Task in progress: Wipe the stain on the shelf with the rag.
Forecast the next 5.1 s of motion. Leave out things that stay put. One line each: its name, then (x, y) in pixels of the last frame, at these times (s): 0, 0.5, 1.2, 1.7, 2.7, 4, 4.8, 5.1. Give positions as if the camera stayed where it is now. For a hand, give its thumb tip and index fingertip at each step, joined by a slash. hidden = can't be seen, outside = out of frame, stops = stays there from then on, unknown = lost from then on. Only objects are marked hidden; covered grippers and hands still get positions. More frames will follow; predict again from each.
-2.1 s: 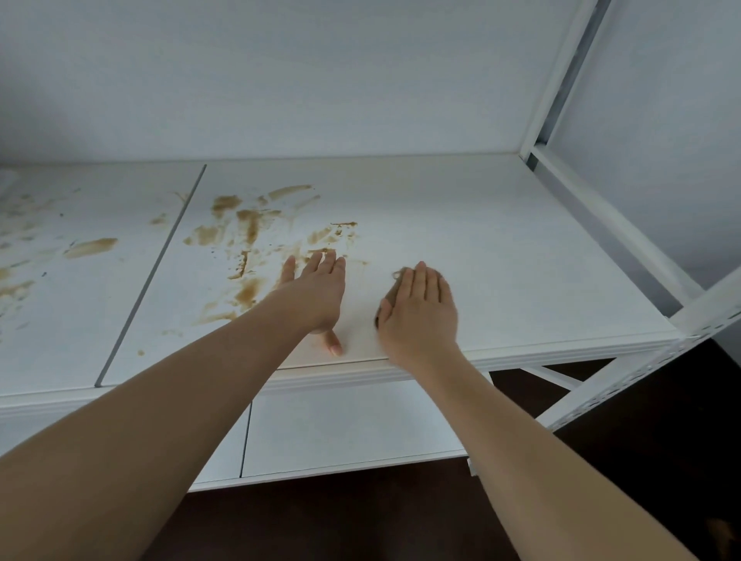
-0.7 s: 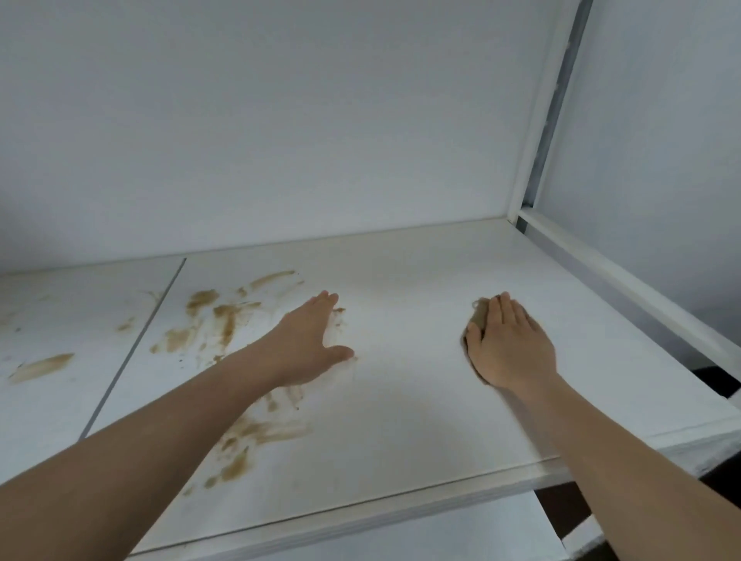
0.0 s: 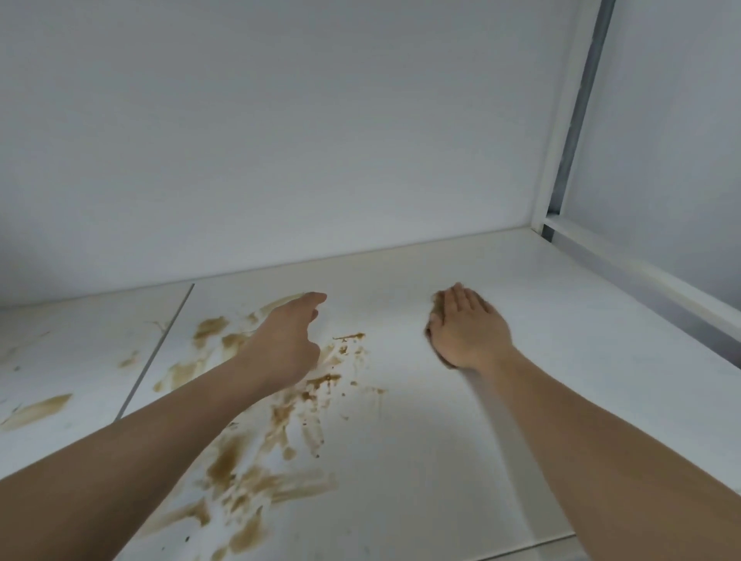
brown rag: (441, 322) (457, 306) (395, 292) (391, 275) (332, 286) (322, 283) (324, 287) (347, 294)
left hand: (295, 340)/(324, 287) (329, 299)/(325, 269) (305, 289)/(320, 260) (297, 284)/(312, 260) (266, 279)/(278, 257) (201, 305)/(206, 307) (208, 317)/(211, 317) (193, 312)/(200, 314)
right hand: (437, 308)/(448, 285) (450, 294)/(466, 272) (388, 279)/(397, 259) (386, 263)/(395, 249) (323, 280)/(326, 260) (314, 275)/(318, 257) (316, 279)/(326, 260) (339, 287)/(344, 267)

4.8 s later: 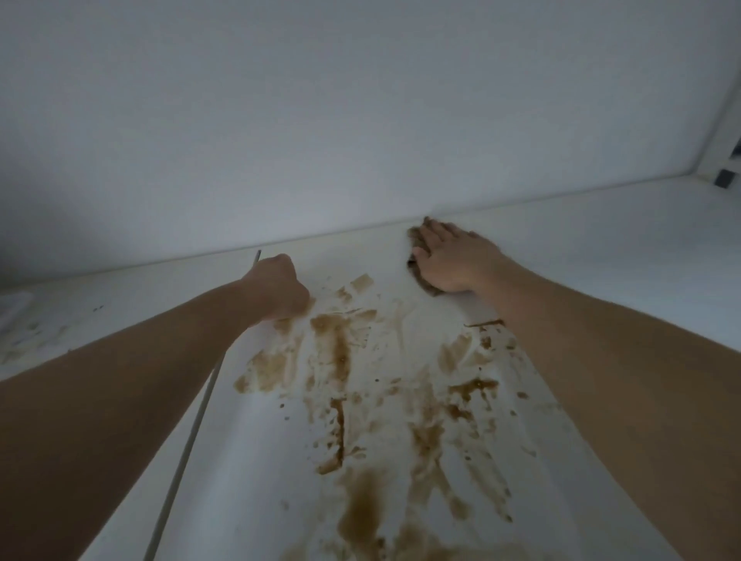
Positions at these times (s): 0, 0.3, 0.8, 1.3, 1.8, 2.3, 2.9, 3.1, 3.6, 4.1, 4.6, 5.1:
brown rag: (423, 254) (459, 264) (448, 278) (454, 308) (461, 330) (467, 357) (485, 402) (546, 362) (553, 369) (521, 376) (542, 377) (543, 417)
left hand: (288, 292)/(290, 291) (271, 286)/(281, 288) (258, 288)/(277, 280) (294, 290)/(311, 279) (280, 294)/(299, 289) (253, 329)/(272, 323) (278, 447)/(249, 397) (270, 498)/(253, 422) (257, 511)/(254, 430) (241, 450)/(259, 428) (253, 472)/(250, 430) (236, 525)/(224, 463)
right hand: (416, 244)/(422, 220) (452, 254)/(451, 229) (442, 268)/(436, 241) (452, 291)/(445, 260) (456, 318)/(450, 277) (463, 338)/(455, 292) (484, 387)/(470, 329) (545, 344)/(546, 299) (554, 352)/(553, 304) (523, 356)/(515, 307) (539, 359)/(529, 311) (542, 399)/(533, 340)

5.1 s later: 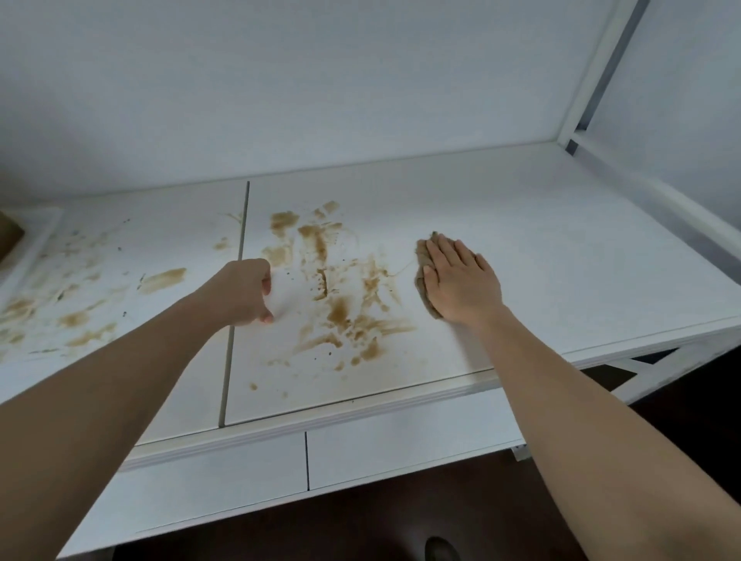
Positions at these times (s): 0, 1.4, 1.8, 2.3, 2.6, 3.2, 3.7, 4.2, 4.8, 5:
brown rag: (431, 275) (472, 306) (457, 329) (421, 348) (536, 304) (571, 296) (388, 363) (374, 353) (373, 346) (426, 301)
left hand: (275, 320)/(266, 293) (259, 313)/(273, 320) (259, 311)/(272, 318) (271, 311)/(281, 322) (269, 316)/(281, 326) (267, 313)/(278, 324) (267, 313)/(279, 321) (261, 315)/(274, 321) (259, 312)/(272, 317) (252, 314)/(268, 318)
right hand: (429, 264)/(430, 237) (466, 296)/(475, 265) (454, 321)/(461, 282) (421, 343)/(431, 303) (529, 300)/(564, 277) (563, 294)/(606, 278) (382, 364)/(387, 320) (366, 349)/(385, 305) (371, 338)/(379, 293) (421, 289)/(439, 257)

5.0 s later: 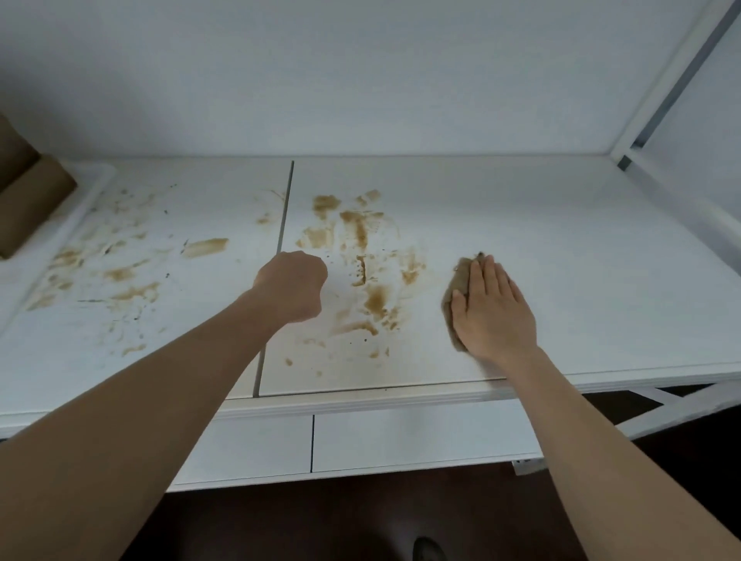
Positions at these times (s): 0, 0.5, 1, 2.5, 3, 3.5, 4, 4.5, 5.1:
brown rag: (463, 301) (458, 295) (430, 287) (383, 263) (382, 232) (395, 212) (398, 202) (378, 193) (378, 175)
left hand: (291, 291)/(307, 297) (307, 308)/(294, 252) (305, 310)/(287, 251) (287, 290)/(276, 207) (281, 277)/(284, 197) (285, 262)/(280, 217) (272, 243)/(281, 212) (280, 251)/(278, 204) (282, 245)/(281, 198)
right hand: (461, 288)/(481, 259) (454, 281)/(472, 249) (423, 270)/(439, 239) (380, 244)/(391, 216) (377, 217)/(391, 192) (390, 200)/(406, 180) (396, 191)/(408, 171) (376, 181)/(386, 163) (378, 165)/(389, 149)

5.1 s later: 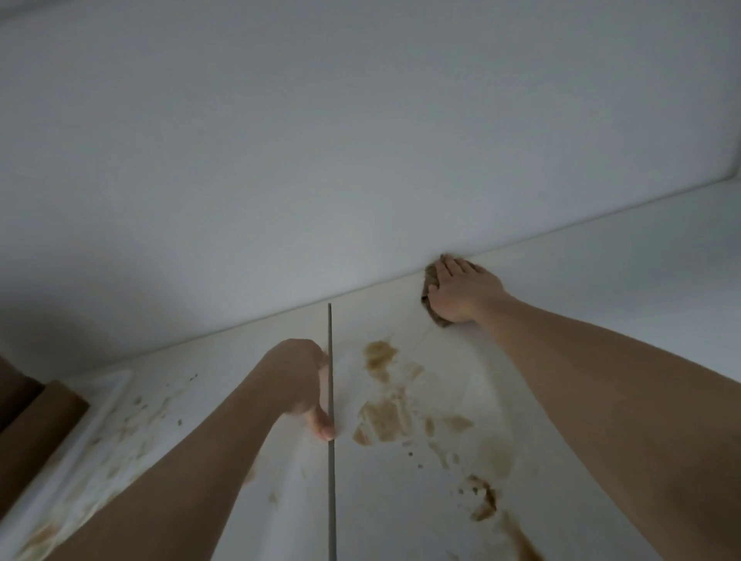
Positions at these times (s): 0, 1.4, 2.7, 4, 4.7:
brown rag: (437, 290) (519, 371) (421, 358) (551, 394) (539, 495)
left hand: (335, 437)/(322, 359) (326, 440)/(315, 382) (348, 483)/(334, 414) (341, 509)/(339, 413) outside/(394, 491)
right hand: (433, 280)/(439, 256) (553, 297)/(532, 278) (408, 374)/(396, 333) (538, 393)/(519, 350) (537, 515)/(500, 432)

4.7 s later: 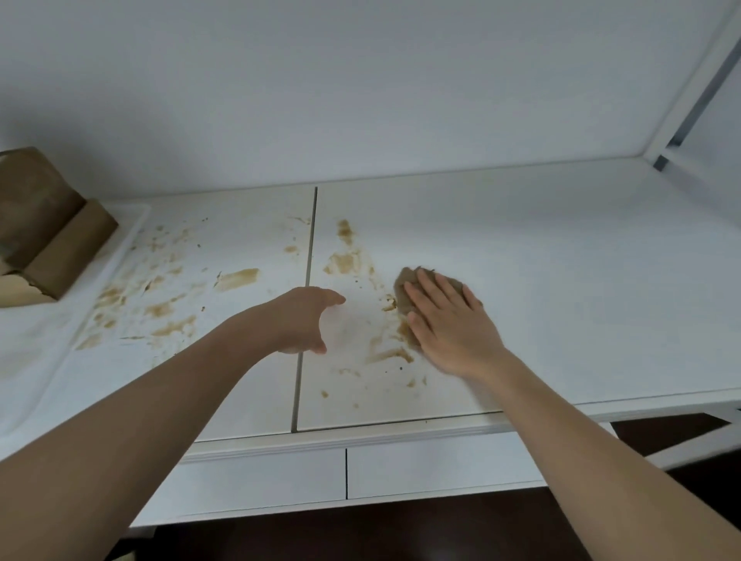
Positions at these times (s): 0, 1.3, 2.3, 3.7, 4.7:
brown rag: (419, 303) (466, 323) (396, 369) (379, 367) (332, 345)
left hand: (323, 346)/(344, 291) (286, 414)/(291, 337) (293, 422)/(274, 367) (276, 408)/(282, 332) (275, 409)/(278, 334)
right hand: (413, 304)/(410, 274) (457, 326)/(452, 292) (390, 386)/(396, 333) (356, 383)/(381, 330) (315, 353)/(326, 313)

